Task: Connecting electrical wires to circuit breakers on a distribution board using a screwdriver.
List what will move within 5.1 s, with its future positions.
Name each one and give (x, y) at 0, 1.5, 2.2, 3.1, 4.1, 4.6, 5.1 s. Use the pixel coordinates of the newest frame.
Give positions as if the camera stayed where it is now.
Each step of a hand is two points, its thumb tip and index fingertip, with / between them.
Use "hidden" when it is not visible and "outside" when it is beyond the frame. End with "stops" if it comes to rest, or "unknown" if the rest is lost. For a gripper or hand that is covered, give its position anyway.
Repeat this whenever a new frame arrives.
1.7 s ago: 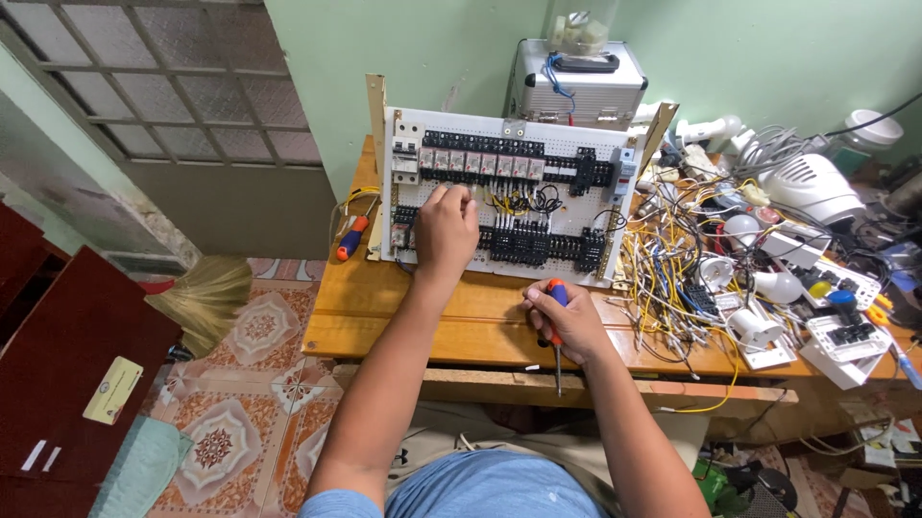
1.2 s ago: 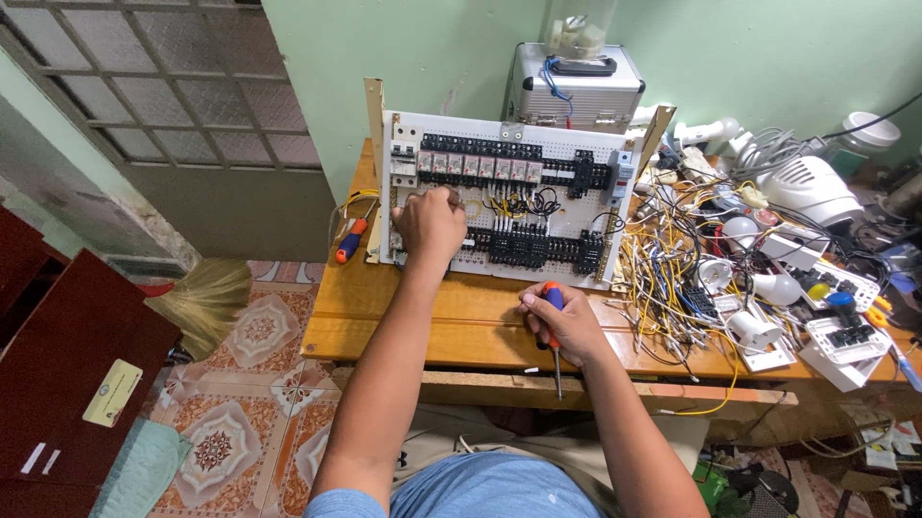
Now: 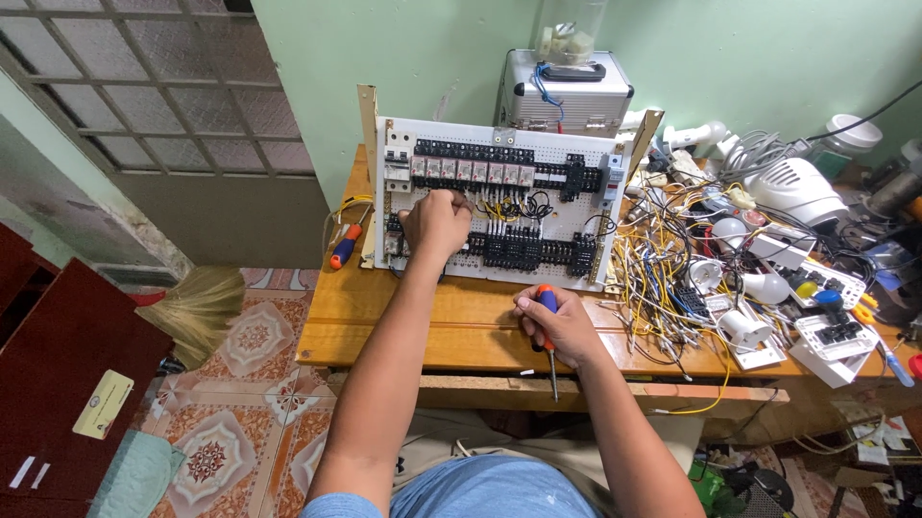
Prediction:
orange and blue screwdriver: (547, 334) (547, 334) (543, 251) (490, 194) hidden hidden hidden
right hand: (517, 300)/(517, 302) (516, 301)/(515, 305) (524, 250)/(529, 235) (484, 204)/(489, 184) (457, 207)/(451, 192) (466, 207)/(452, 195) (460, 201)/(471, 206)

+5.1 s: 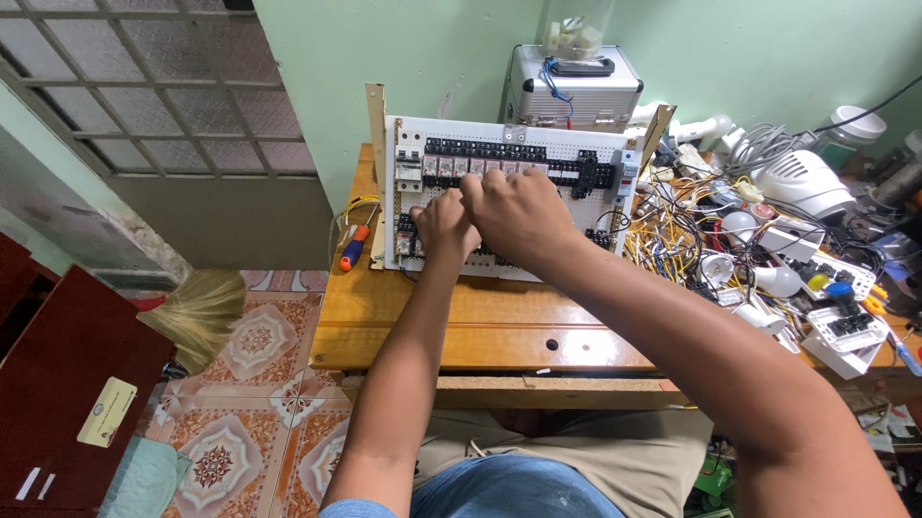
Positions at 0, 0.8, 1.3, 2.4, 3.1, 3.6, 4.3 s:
orange and blue screwdriver: hidden (569, 267) (584, 310) (497, 281) (501, 284) (504, 291) (550, 335)
left hand: (470, 211)/(472, 224) (474, 221)/(483, 216) (486, 224)/(483, 213) (481, 209)/(484, 205) (484, 225)/(485, 208) stops
right hand: (477, 199)/(488, 204) (575, 266)/(587, 254) (591, 281)/(593, 290) (491, 234)/(487, 235) (487, 242)/(484, 244) (488, 241)/(490, 245) (526, 287)/(524, 290)

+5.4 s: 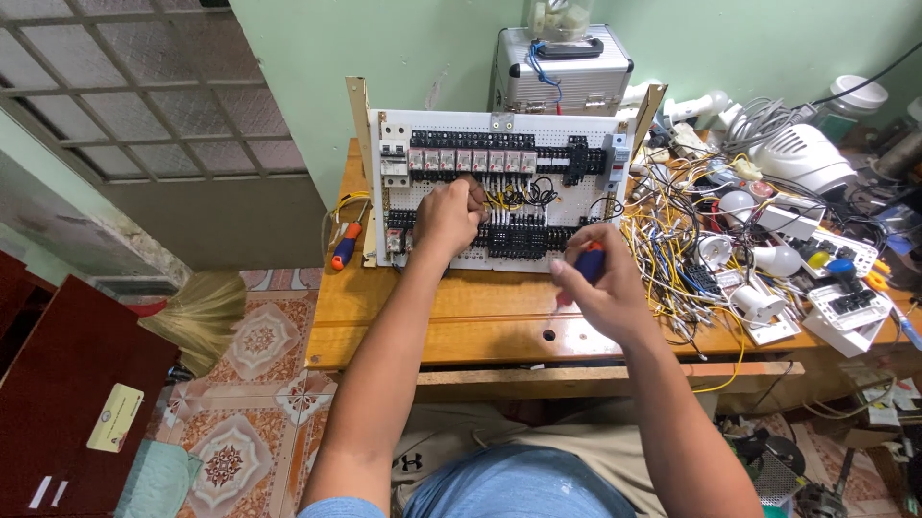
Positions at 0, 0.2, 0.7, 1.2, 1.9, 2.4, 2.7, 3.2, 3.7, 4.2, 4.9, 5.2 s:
orange and blue screwdriver: (572, 288) (554, 256) (502, 260) (496, 251) (507, 252) (516, 252) (570, 260) (574, 267) (565, 268) (534, 260) (505, 254) (491, 252)
right hand: (554, 266)/(570, 244) (548, 261)/(562, 263) (497, 279)/(495, 284) (485, 275)/(481, 268) (473, 273)/(473, 265) (519, 276)/(504, 267) (588, 270)/(576, 272) (589, 278)/(586, 283) (579, 279)/(577, 283) (542, 271)/(537, 272) (507, 271)/(502, 272) (491, 273)/(486, 278)

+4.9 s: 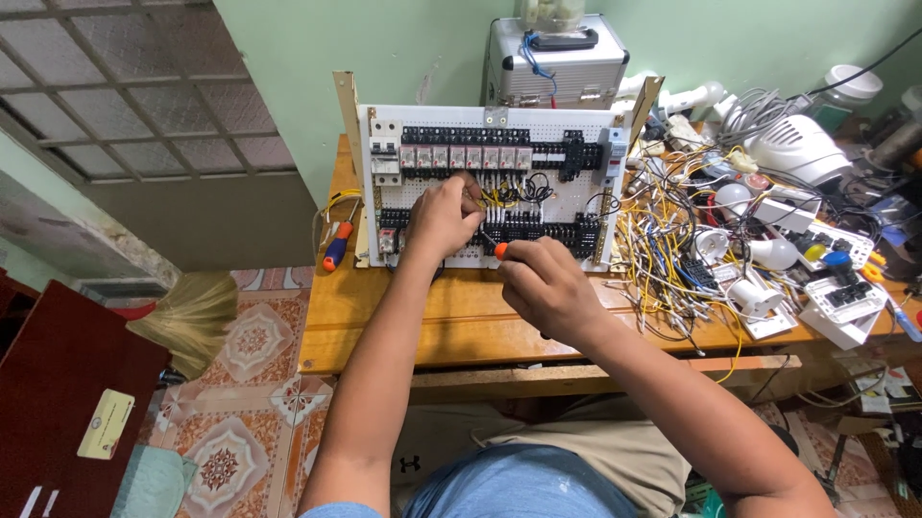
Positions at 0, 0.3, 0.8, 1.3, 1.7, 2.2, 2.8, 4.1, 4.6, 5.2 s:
orange and blue screwdriver: (504, 252) (489, 250) (491, 240) (485, 249) hidden hidden hidden hidden hidden (648, 377)
right hand: (506, 269)/(501, 271) (490, 272)/(485, 277) (486, 269)/(478, 239) (485, 272)/(469, 246) (485, 267)/(468, 244) (478, 266)/(481, 257) (476, 267)/(482, 254) unknown

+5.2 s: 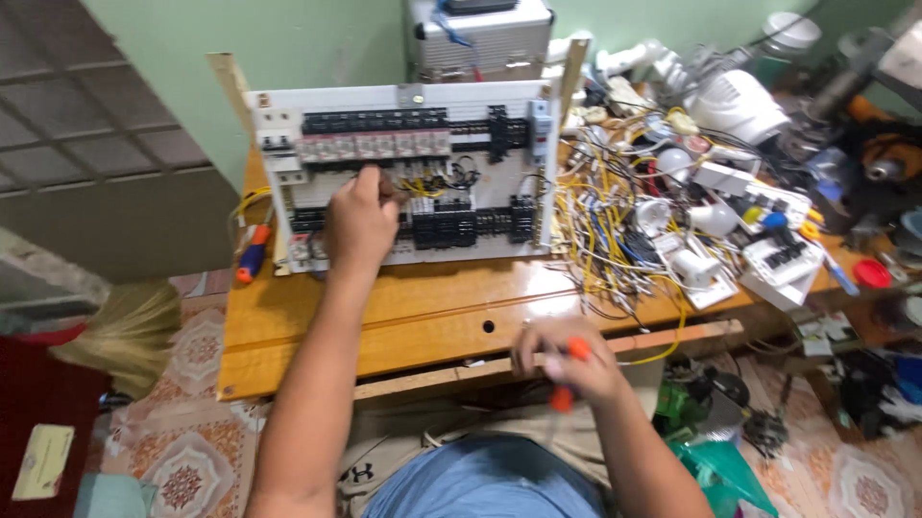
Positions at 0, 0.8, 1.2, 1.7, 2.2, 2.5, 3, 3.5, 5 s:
orange and blue screwdriver: (565, 388) (533, 359) (532, 359) (532, 355) (531, 349) (536, 341) (537, 345) (543, 343) (549, 350)
left hand: (391, 201)/(383, 194) (584, 221)/(584, 231) (568, 218)/(566, 231) (610, 171)/(612, 179) (601, 137)/(603, 129) (570, 136)/(582, 125) (600, 213)/(604, 222) (578, 250)/(584, 251) (552, 199)/(555, 184)
right hand: (534, 369)/(551, 377) (500, 331)/(522, 347) (496, 335)/(522, 350) (499, 326)/(524, 343) (506, 312)/(526, 331) (514, 298)/(523, 322) (509, 307)/(519, 327) (510, 312)/(521, 333) (530, 306)/(529, 319)

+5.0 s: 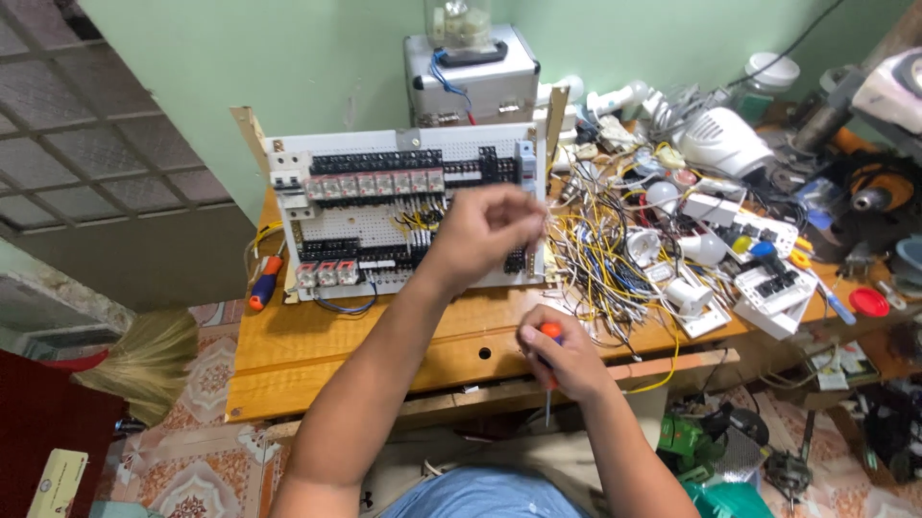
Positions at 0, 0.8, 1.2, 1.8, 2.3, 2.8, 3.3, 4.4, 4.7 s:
orange and blue screwdriver: (549, 368) (534, 328) (474, 377) (494, 340) (490, 361) (484, 330) (476, 318) (485, 309) (475, 313)
short black wire with white ends: (547, 219) (460, 319) (438, 320) (448, 360) (445, 355) (434, 342) (430, 332) (446, 340) (445, 352)
left hand: (541, 225)/(545, 211) (423, 357)/(430, 345) (440, 336)/(434, 324) (446, 353)/(445, 345) (439, 339)/(440, 339) (438, 324)/(439, 317) (439, 328)/(434, 331) (440, 326)/(441, 318) (442, 327)/(446, 325)
right hand: (530, 326)/(530, 339) (499, 306)/(501, 297) (446, 370)/(453, 368) (452, 336)/(455, 342) (453, 314)/(460, 333) (438, 297)/(444, 316) (441, 314)/(448, 331) (445, 302)/(449, 316) (435, 310)/(443, 325)

